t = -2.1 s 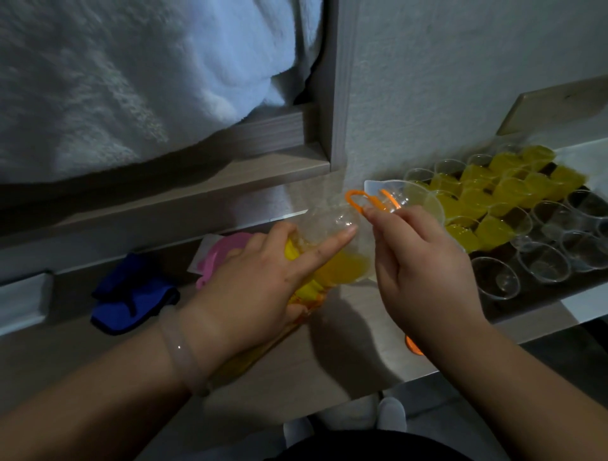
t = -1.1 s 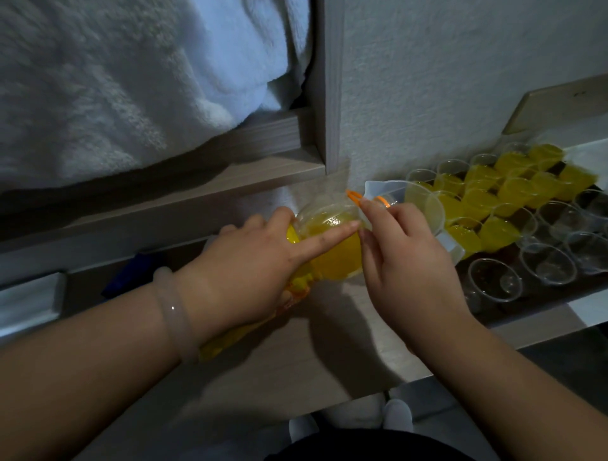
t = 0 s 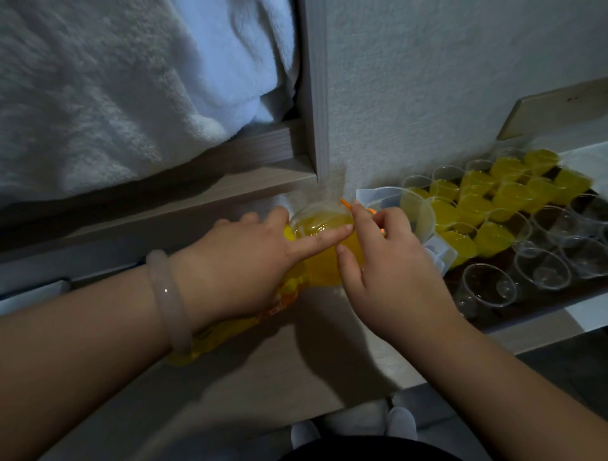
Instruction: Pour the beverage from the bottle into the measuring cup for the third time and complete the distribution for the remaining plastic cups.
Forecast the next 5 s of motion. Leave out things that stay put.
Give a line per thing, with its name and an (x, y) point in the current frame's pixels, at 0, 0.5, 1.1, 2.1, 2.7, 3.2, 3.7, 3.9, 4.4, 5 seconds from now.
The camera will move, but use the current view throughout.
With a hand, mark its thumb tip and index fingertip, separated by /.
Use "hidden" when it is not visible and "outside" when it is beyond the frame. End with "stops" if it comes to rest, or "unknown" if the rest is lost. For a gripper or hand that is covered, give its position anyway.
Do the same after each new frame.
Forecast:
large juice bottle with orange handle: (285, 271) (285, 268) (290, 266) (297, 263) (304, 263) (300, 262) (304, 266) (303, 268) (307, 272) (311, 276)
left hand: (300, 285)/(356, 222) (303, 282)/(358, 218) (301, 276)/(367, 216) (316, 271)/(379, 211) (321, 273)/(385, 208) (315, 270)/(378, 207) (323, 275)/(383, 211) (321, 279)/(378, 212) (323, 280)/(385, 210) (328, 283)/(388, 214)
right hand: (341, 242)/(352, 201) (334, 245)/(356, 200) (337, 241)/(360, 194) (348, 238)/(369, 188) (355, 230)/(370, 186) (351, 232)/(366, 187) (356, 238)/(372, 189) (351, 241)/(367, 190) (357, 239)/(371, 190) (362, 246)/(373, 191)

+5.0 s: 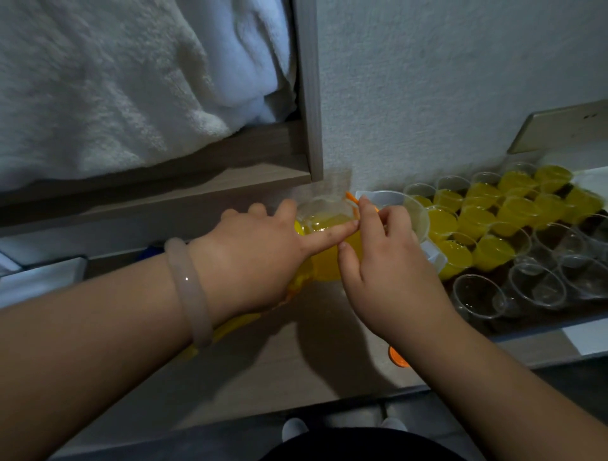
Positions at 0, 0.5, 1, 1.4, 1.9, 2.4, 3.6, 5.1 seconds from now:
large juice bottle with orange handle: (292, 267) (291, 271) (314, 277) (319, 261) (316, 260) (309, 266) (303, 275) (303, 275)
clear plastic measuring jug: (404, 219) (404, 219) (404, 219) (404, 219) (404, 219) (404, 219) (404, 219) (503, 147)
left hand: (308, 276)/(365, 215) (307, 291)/(351, 215) (317, 312)/(328, 236) (328, 305)/(318, 245) unknown
right hand: (340, 243)/(358, 193) (337, 243)/(356, 192) (343, 247)/(341, 198) (341, 249)/(333, 201) (324, 262)/(314, 225) (294, 284)/(286, 253) (409, 258)/(444, 225) (585, 139)/(574, 155)

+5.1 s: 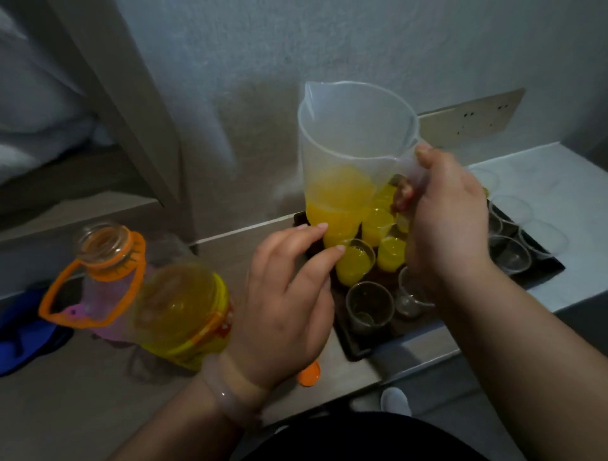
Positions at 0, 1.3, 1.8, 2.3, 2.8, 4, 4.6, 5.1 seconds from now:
clear plastic measuring jug: (353, 162) (540, 80) (572, 72) (574, 73) (561, 79) (558, 97) (573, 95) (572, 97)
small clear plastic cup: (443, 239) (443, 239) (443, 239) (443, 239) (443, 229) (412, 181) (419, 184) (417, 187)
left hand: (322, 269)/(333, 239) (411, 210)/(398, 200) (443, 230)/(456, 197) (441, 241)/(461, 203) (448, 236)/(456, 196) (436, 191)/(414, 153) (445, 198)/(421, 162) (440, 201)/(413, 166)
right hand: (415, 152)/(404, 169) (540, 88)/(541, 110) (567, 87)/(569, 105) (565, 86)/(572, 105) (558, 90)/(561, 108) (519, 52)/(550, 72) (505, 54)/(556, 60) (501, 58)/(551, 63)

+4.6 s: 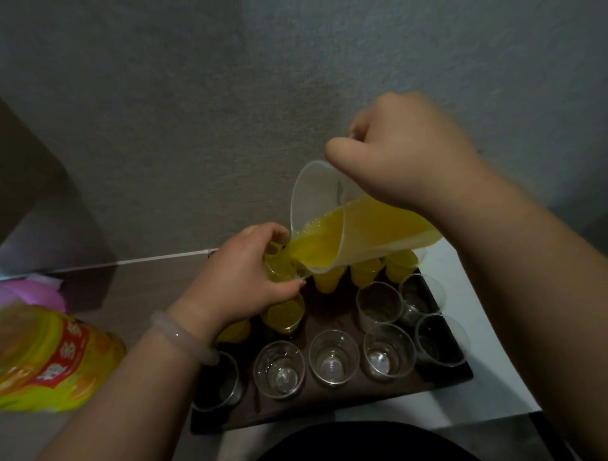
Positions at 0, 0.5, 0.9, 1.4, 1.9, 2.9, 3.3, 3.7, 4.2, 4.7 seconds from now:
clear plastic measuring jug: (359, 219) (355, 222) (356, 219) (360, 206) (393, 192) (413, 188) (405, 195) (405, 202) (440, 194) (457, 186)
small clear plastic cup: (282, 260) (280, 263) (283, 261) (280, 251) (315, 256) (343, 290) (342, 300) stops
left hand: (305, 283)/(293, 234) (300, 285)/(287, 237) (302, 281)/(288, 234) (301, 265)/(281, 226) (334, 284)/(325, 231) (350, 307)/(365, 260) (347, 312)/(370, 267) (341, 317)/(371, 268) (392, 289)/(382, 261) (414, 314)/(375, 284)
right hand: (334, 142)/(381, 160) (325, 147)/(372, 163) (326, 141)/(372, 159) (379, 133)/(410, 164) (477, 145)/(477, 176) (495, 158)/(481, 185) (480, 165)/(479, 196) (480, 179)/(482, 210) (524, 177)/(526, 209) (538, 173)/(538, 204)

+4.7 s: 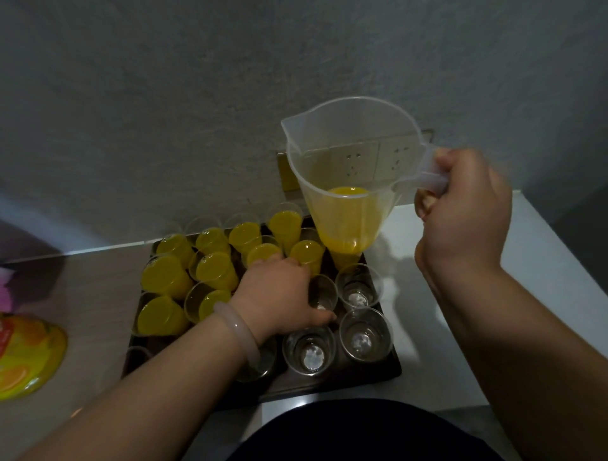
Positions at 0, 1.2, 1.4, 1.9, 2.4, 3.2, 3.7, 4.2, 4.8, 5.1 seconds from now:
clear plastic measuring jug: (351, 174) (352, 160) (341, 169) (330, 199) (308, 195) (285, 194) (293, 190) (296, 188) (301, 182) (323, 183)
small clear plastic cup: (317, 296) (288, 233) (269, 219) (263, 236) (262, 244) (259, 241) (265, 240) (267, 239) (268, 233) (266, 233)
left hand: (338, 311)/(307, 277) (310, 256)/(296, 199) (292, 238)/(263, 174) (288, 251)/(269, 204) (281, 265)/(264, 204) (274, 261)/(259, 203) (279, 261)/(264, 201) (283, 259)/(267, 200) (285, 251)/(272, 194) (287, 248)/(274, 193)
right hand: (441, 158)/(431, 196) (447, 134)/(448, 171) (433, 129)/(430, 169) (343, 122)/(389, 145) (289, 119)/(340, 126) (261, 123)/(306, 134) (264, 116)/(308, 130) (268, 113)/(316, 127) (280, 110)/(330, 123) (326, 99)/(375, 117)

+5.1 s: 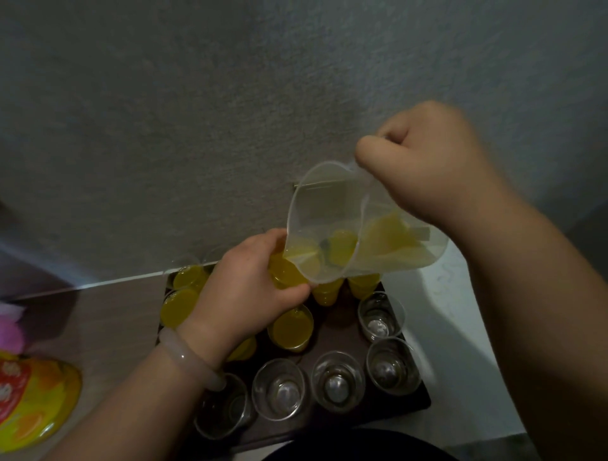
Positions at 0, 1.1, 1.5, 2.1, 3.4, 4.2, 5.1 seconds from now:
clear plastic measuring jug: (359, 226) (381, 206) (395, 196) (389, 203) (425, 213) (440, 210) (424, 232)
small clear plastic cup: (290, 266) (337, 292) (343, 307) (340, 315) hidden hidden (344, 316)
small clear plastic cup: (381, 317) (381, 317) (381, 317) (381, 317) (381, 317) (383, 305) (337, 263)
left hand: (315, 283)/(300, 229) (345, 321)/(351, 260) (347, 332)/(366, 270) (340, 333)/(365, 283) (370, 328)/(400, 284) (387, 323)/(393, 262) (370, 281)/(341, 225)
right hand: (361, 149)/(410, 167) (459, 155)/(458, 187) (477, 158)/(479, 195) (464, 173)/(463, 206) (511, 204)/(503, 238) (520, 196)/(514, 229) (430, 170)/(474, 189)

